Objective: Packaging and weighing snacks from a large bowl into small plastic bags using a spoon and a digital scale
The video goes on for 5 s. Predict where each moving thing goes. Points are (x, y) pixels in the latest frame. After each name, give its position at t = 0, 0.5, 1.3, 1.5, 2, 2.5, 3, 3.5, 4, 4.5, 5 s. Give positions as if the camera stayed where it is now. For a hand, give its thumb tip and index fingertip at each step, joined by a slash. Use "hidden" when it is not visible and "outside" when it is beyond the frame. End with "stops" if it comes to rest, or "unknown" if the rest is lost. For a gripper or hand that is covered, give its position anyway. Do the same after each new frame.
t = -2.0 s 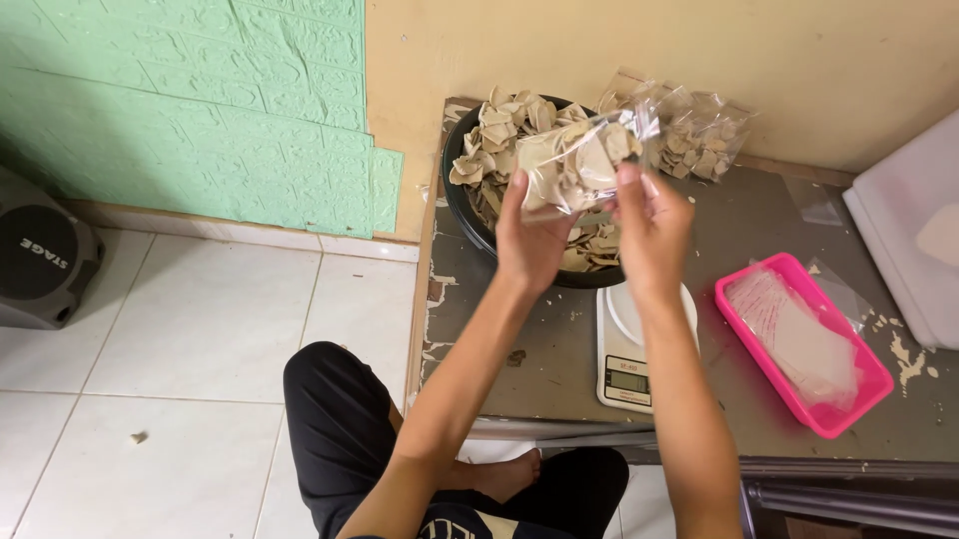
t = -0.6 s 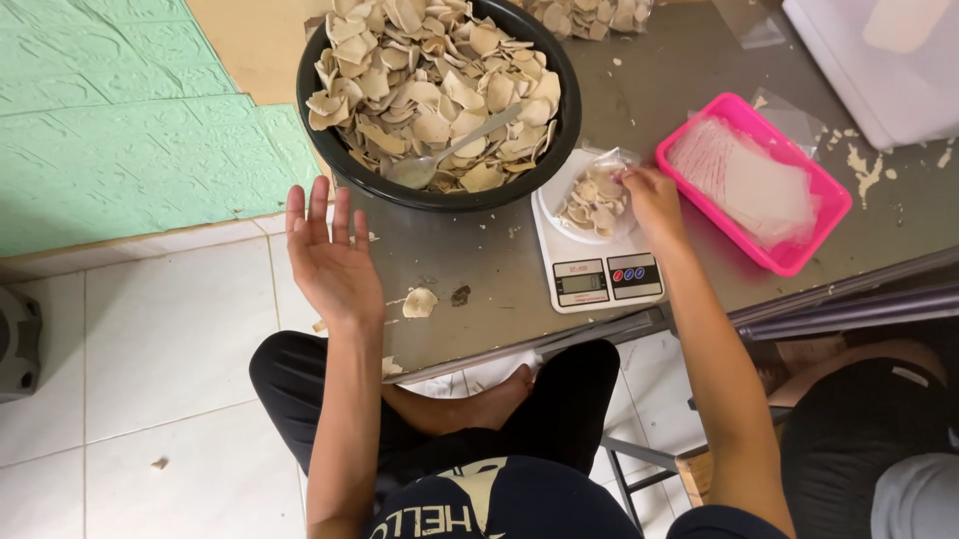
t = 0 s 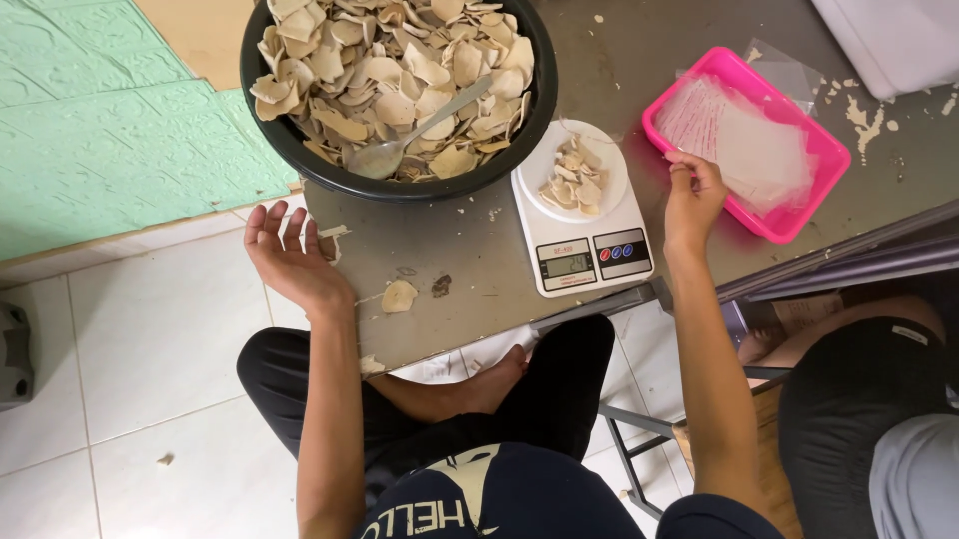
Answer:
metal spoon: (414, 133) (414, 133) (397, 114) (444, 117) (462, 156) (457, 144) (629, 91) (627, 136) (646, 129) (577, 70) (464, 147)
left hand: (265, 239)/(258, 215) (273, 234)/(268, 214) (270, 234)/(265, 216) (271, 235)/(264, 216) (272, 237)/(265, 219) (272, 235)/(267, 216) (278, 234)/(272, 218) (279, 231)/(274, 211) (279, 232)/(272, 213) (278, 232)/(273, 218) (323, 218)/(332, 204)
right hand: (676, 167)/(669, 154) (652, 133)/(643, 122) (418, 115)/(433, 128) (471, 116)/(490, 140) (469, 164)/(494, 169) (468, 141)/(461, 134) (649, 94)/(639, 95) (646, 140)/(635, 134) (662, 138)/(659, 138) (598, 73)/(590, 68) (599, 55)/(591, 63)

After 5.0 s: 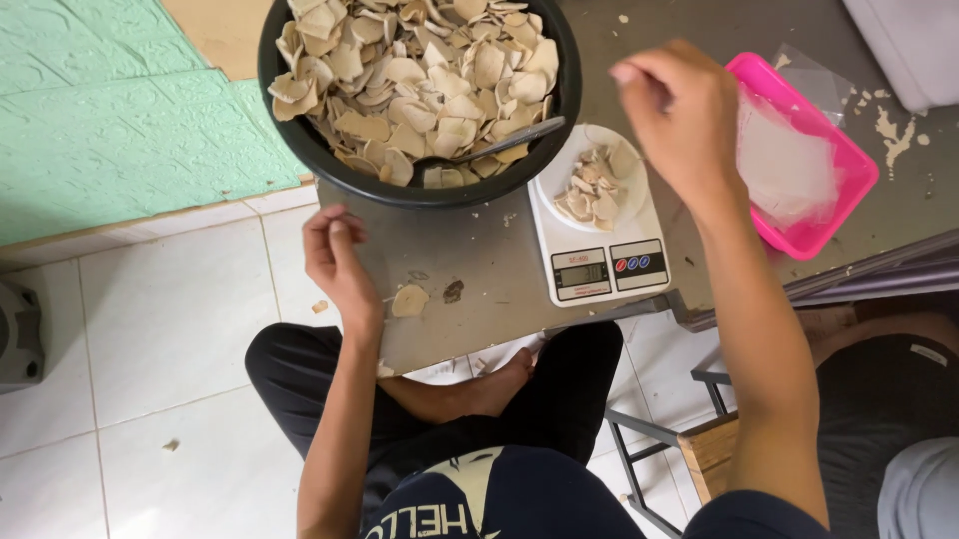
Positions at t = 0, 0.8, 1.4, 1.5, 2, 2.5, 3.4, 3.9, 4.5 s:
clear plastic bag filled with chips: (593, 186) (609, 181) (616, 182) (614, 178) (635, 95) (478, 122) outside outside outside
left hand: (334, 223)/(344, 210) (452, 243)/(472, 235) (615, 214)/(591, 144) (617, 219)/(598, 158) (619, 154)/(591, 70) (496, 190)/(453, 118) (362, 308)/(323, 292) (365, 284)/(329, 271) (368, 298)/(334, 275)
right hand: (626, 69)/(617, 77) (664, 134)/(654, 133) (664, 141)/(662, 142) (664, 139)/(659, 141) (775, 81)/(700, 51) (499, 136)/(499, 117) outside outside outside

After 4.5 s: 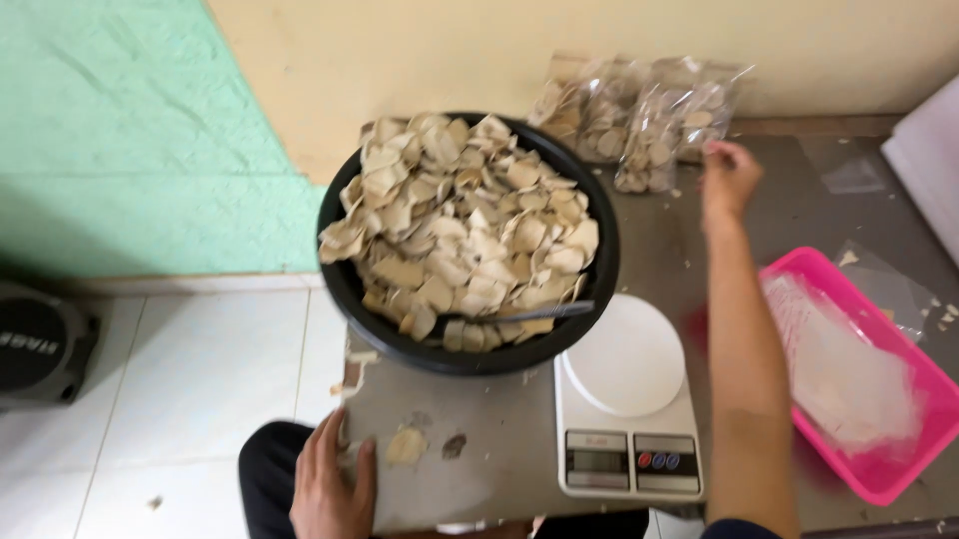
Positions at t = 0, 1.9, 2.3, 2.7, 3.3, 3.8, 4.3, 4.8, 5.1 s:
clear plastic bag filled with chips: (653, 142) (669, 122) (667, 122) (665, 139) stops
small clear plastic bag: hidden hidden hidden hidden (845, 376) (874, 362) (608, 469) (705, 393) (725, 396)
right hand: (709, 145)/(710, 141) (657, 163)/(685, 151) (642, 173)/(694, 134) (779, 221)/(771, 214) (805, 370)/(836, 371) (880, 367)/(876, 355) (572, 405)/(554, 395) (715, 402)/(737, 382) (724, 415)/(750, 408)

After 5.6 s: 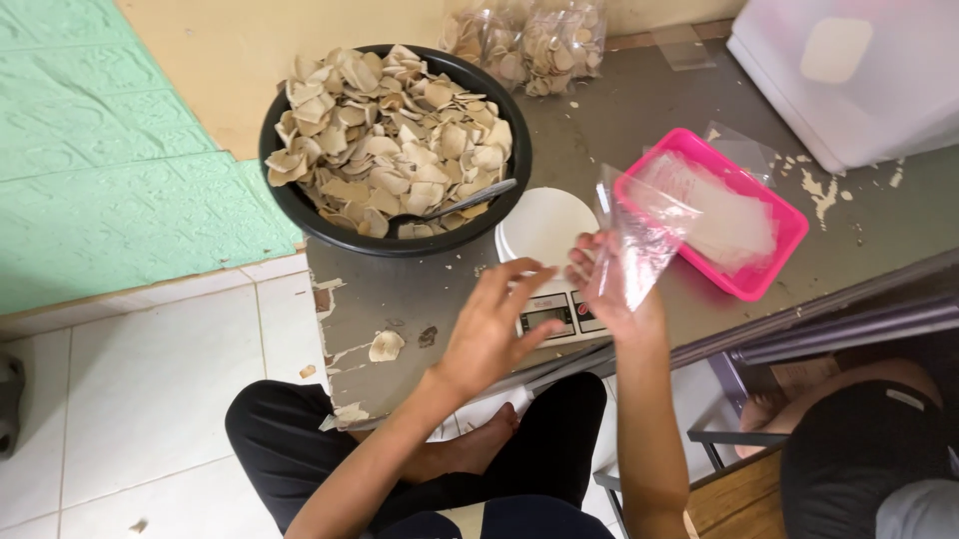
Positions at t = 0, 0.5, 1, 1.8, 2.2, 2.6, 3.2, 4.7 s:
small clear plastic bag: (637, 237) (479, 252) (446, 256) (421, 289) (431, 312) (419, 273) (417, 284) (455, 312)
left hand: (565, 320)/(556, 268) (465, 280)/(471, 270) (436, 298)/(426, 245) (422, 290)/(413, 317) (414, 316)/(429, 303) (384, 307)/(389, 277) (390, 304)/(391, 325) (440, 356)/(403, 299)
right hand: (606, 235)/(601, 239) (487, 267)/(465, 241) (434, 305)/(446, 255) (402, 351)/(427, 295) (455, 311)/(436, 279) (424, 382)/(407, 349) (429, 359)/(413, 333) (453, 312)/(454, 282)

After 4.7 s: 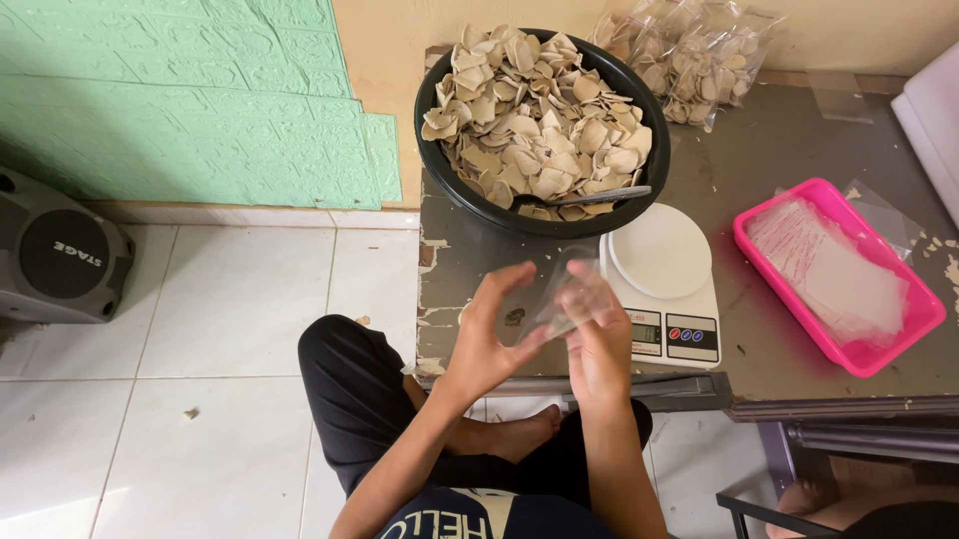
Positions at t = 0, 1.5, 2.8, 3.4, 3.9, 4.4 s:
metal spoon: (580, 199) (578, 197) (582, 198) (605, 160) (586, 140) (614, 95)
small clear plastic bag: (566, 296) (425, 243) (416, 239) (442, 165) (486, 135) (455, 134)
left hand: (551, 332)/(532, 269) (376, 209)/(392, 179) (365, 209)/(377, 188) (389, 126)/(405, 107) (447, 96)/(454, 90) (404, 110)/(424, 95)
right hand: (569, 295)/(571, 269) (596, 195)/(599, 190) (606, 199)/(601, 198) (635, 165)/(624, 158) (625, 129)/(615, 146) (662, 81)/(676, 104)

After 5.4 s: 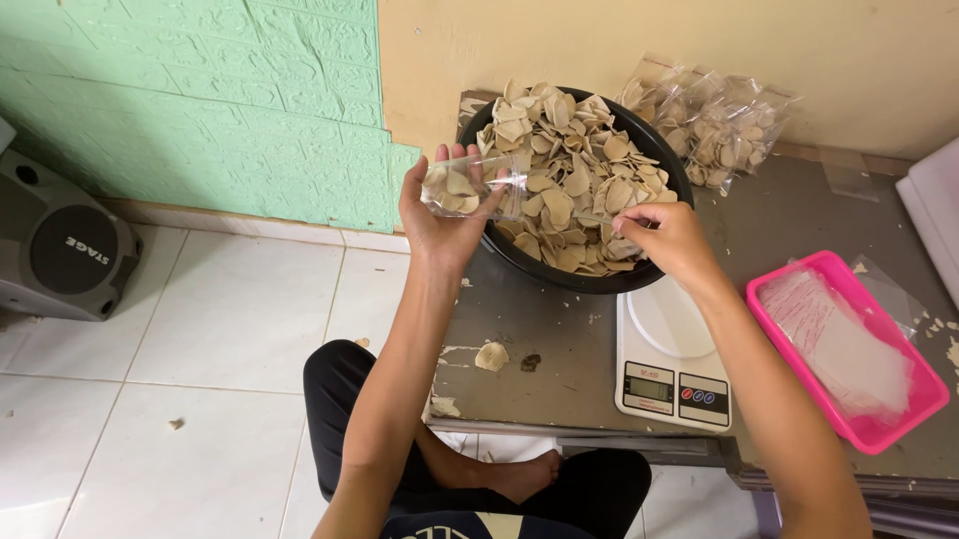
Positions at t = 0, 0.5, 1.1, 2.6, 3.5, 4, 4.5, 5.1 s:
metal spoon: (605, 220) (638, 177) (588, 214) (622, 182) (599, 208) (572, 233) (575, 241) (592, 237)
small clear plastic bag: (472, 186) (502, 177) (474, 184) (474, 185) (448, 196) (450, 202) (454, 205) (458, 198)
left hand: (427, 160)/(443, 148) (462, 145)/(470, 137) (427, 160)/(446, 146) (431, 156)/(440, 146) (400, 174)/(416, 157) (405, 180)/(421, 163) (410, 181)/(425, 168) (414, 173)/(430, 159)
right hand: (614, 225)/(612, 219) (664, 176)/(660, 182) (616, 216)/(610, 217) (651, 190)/(645, 190) (626, 207)/(637, 224) (581, 237)/(582, 236) (572, 244)/(572, 240) (605, 240)/(599, 234)

